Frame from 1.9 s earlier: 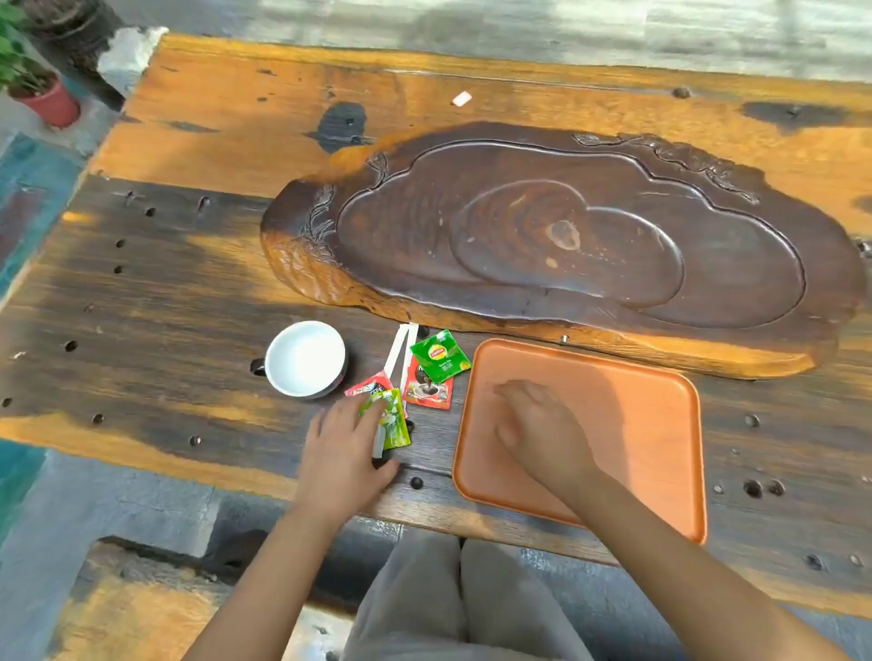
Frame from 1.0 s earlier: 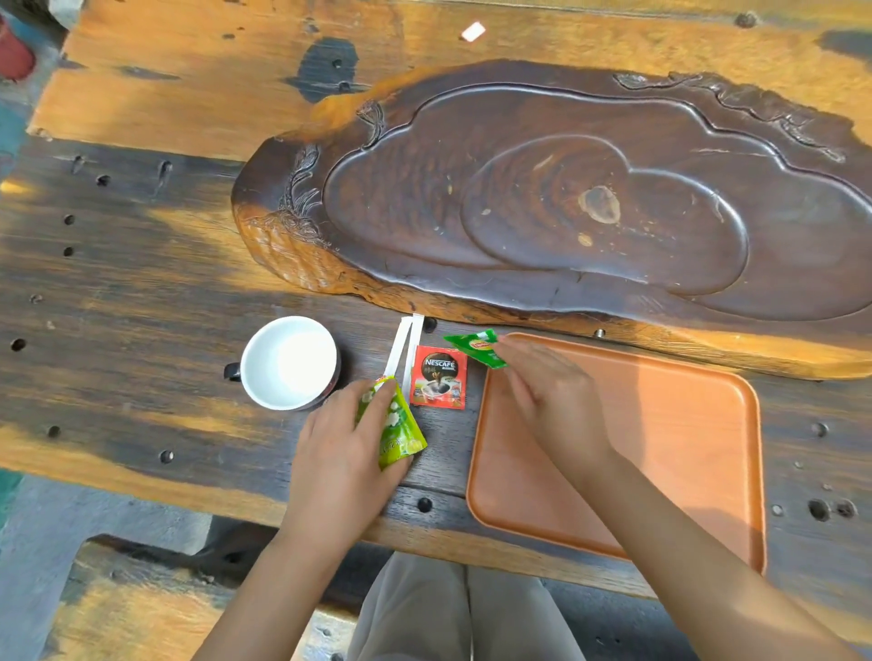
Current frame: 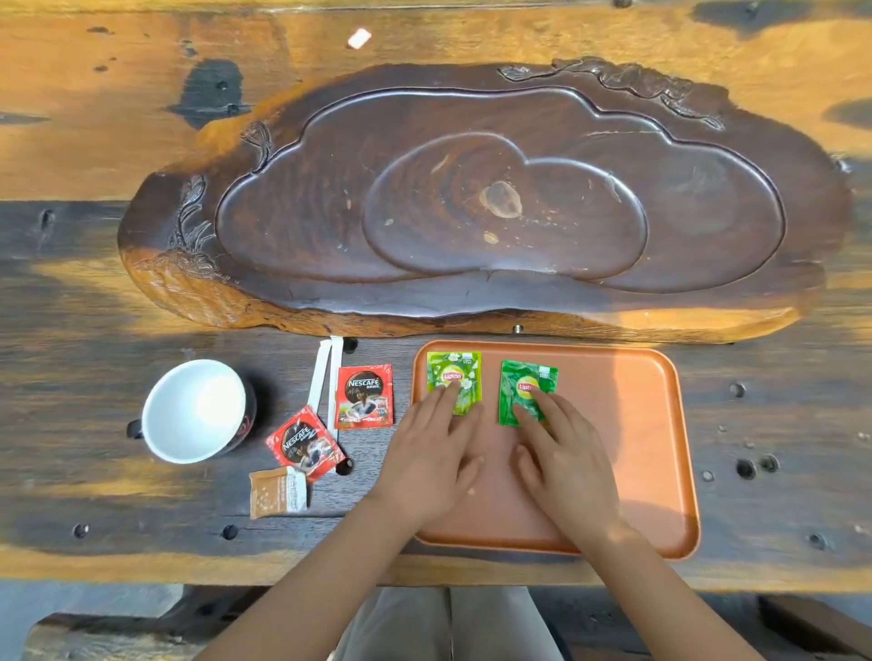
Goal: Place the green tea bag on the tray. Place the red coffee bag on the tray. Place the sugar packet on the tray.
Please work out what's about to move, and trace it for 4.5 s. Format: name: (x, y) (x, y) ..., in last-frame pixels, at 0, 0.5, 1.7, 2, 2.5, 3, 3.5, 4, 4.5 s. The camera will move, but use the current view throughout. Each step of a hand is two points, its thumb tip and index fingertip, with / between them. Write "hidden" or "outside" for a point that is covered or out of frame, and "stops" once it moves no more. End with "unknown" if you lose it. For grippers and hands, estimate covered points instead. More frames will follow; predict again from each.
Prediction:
red coffee bag: (305, 444) (305, 444) (316, 458) (373, 456) (454, 464) (457, 447) stops
red coffee bag: (364, 397) (364, 397) (363, 397) (450, 437) (527, 460) (529, 452) stops
left hand: (480, 454)/(474, 405) (486, 444)/(474, 402) (330, 486)/(312, 451) (384, 491)/(370, 446) (463, 504)/(459, 460) (455, 487)/(464, 455) (458, 481)/(467, 450) (286, 532)/(288, 478) (273, 534)/(280, 492)
right hand: (527, 446)/(521, 413) (526, 429)/(519, 397) (377, 433)/(371, 403) (454, 478)/(452, 443) (531, 496)/(535, 459) (535, 495)/(527, 453) (530, 489)/(526, 452) (405, 440)/(392, 412) (402, 444)/(379, 423)

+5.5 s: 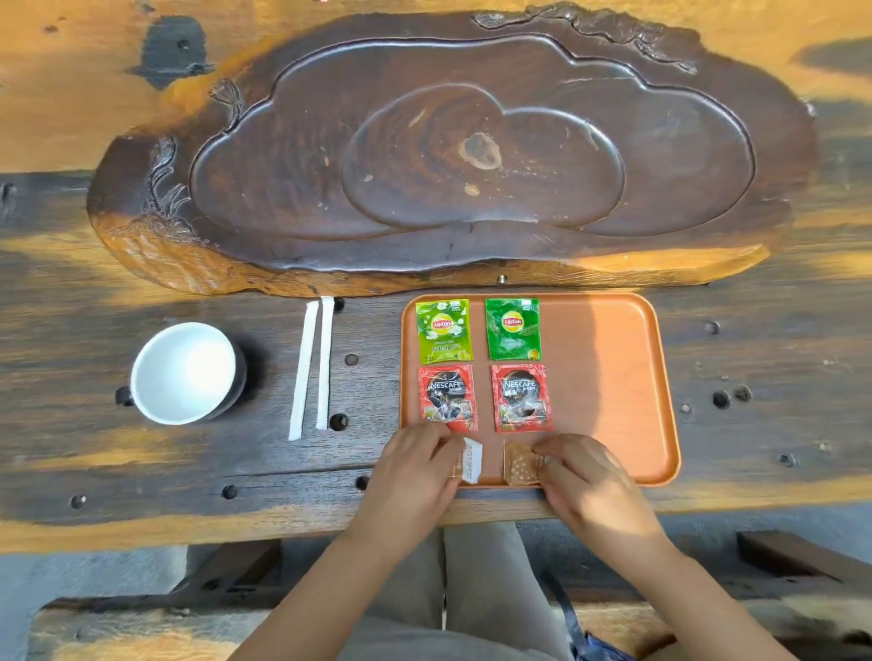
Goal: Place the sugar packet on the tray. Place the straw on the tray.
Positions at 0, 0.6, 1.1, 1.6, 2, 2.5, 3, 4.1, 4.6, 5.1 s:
white wrapped straw: (302, 369) (302, 369) (302, 369) (302, 369) (302, 369) (298, 361) (418, 366) (605, 379) (598, 383) (595, 386)
white wrapped straw: (324, 363) (324, 363) (324, 363) (324, 363) (324, 363) (330, 347) (479, 369) (636, 378) (639, 381) (642, 382)
left hand: (446, 482)/(458, 450) (473, 537)/(472, 476) (471, 533)/(472, 478) (356, 434)/(352, 405) (315, 429)/(302, 400) (293, 414)/(294, 411) (420, 408)/(426, 400) (590, 446)/(601, 376) (587, 431)/(598, 369) (585, 431)/(595, 368)
right hand: (548, 468)/(543, 465) (533, 527)/(518, 473) (541, 518)/(519, 477) (452, 441)/(437, 404) (351, 436)/(328, 400) (372, 397)/(352, 382) (486, 409)/(483, 397) (635, 410)/(622, 368) (629, 418)/(620, 374) (632, 420)/(623, 376)

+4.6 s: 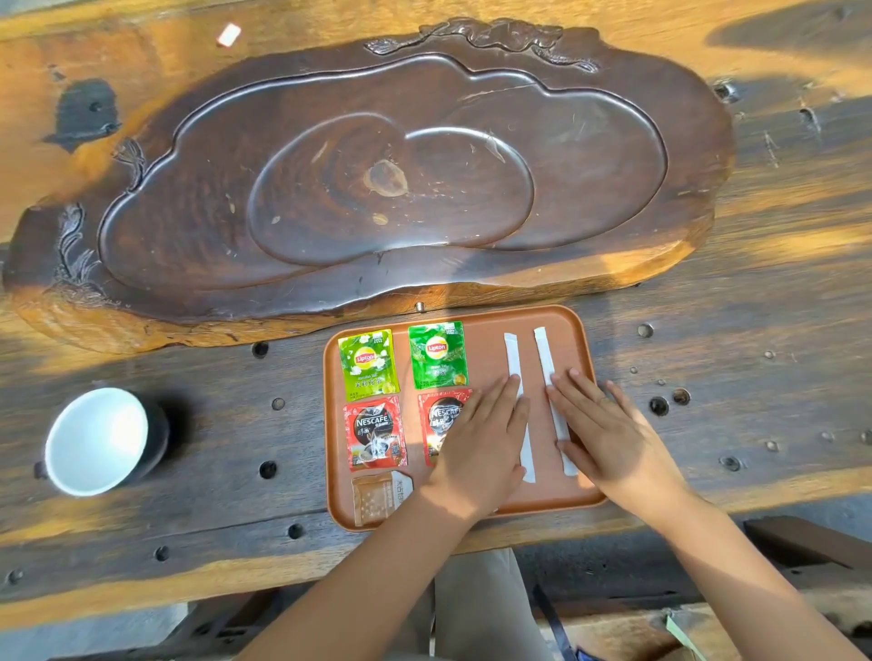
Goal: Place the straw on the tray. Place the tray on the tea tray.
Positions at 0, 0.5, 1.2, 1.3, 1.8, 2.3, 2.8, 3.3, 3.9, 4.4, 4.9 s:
white wrapped straw: (519, 405) (516, 408) (401, 165) stops
white wrapped straw: (555, 401) (557, 402) (443, 154) stops
orange plastic tray: (462, 416) (462, 416) (462, 416) (468, 418) (445, 427) (380, 348) (363, 196) (367, 184) (372, 183) (371, 179) (361, 170)
left hand: (520, 453)/(526, 388) (518, 454)/(522, 387) (324, 441)/(317, 424) (336, 435)/(334, 427) (288, 444)/(302, 431) (200, 378)/(222, 358) (211, 224)/(228, 207) (221, 212)/(237, 194) (224, 206)/(235, 184) (219, 238)/(221, 227) (140, 399)/(153, 386)
right hand: (561, 436)/(554, 389) (563, 438)/(556, 390) (589, 398)/(597, 381) (591, 399)/(592, 388) (610, 429)/(578, 410) (562, 322)/(534, 316) (505, 160)/(490, 158) (498, 153)/(480, 146) (498, 151)/(483, 145) (482, 165)/(487, 137) (338, 358)/(328, 331)

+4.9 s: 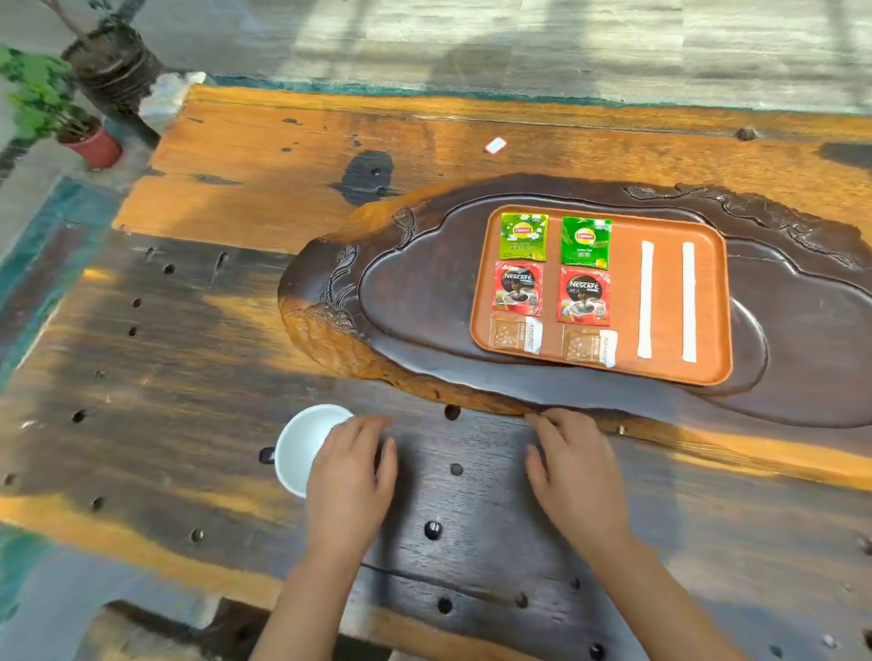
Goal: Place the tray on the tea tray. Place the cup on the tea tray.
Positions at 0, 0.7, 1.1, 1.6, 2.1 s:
cup with white inside and black handle: (311, 448) (322, 452) (348, 387) (415, 278) (425, 266)
left hand: (388, 440)/(386, 425) (281, 487)/(288, 493) (301, 414)/(305, 420) (368, 282)/(369, 285) (380, 266)/(380, 269)
right hand: (538, 455)/(535, 426) (474, 508)/(480, 453) stops

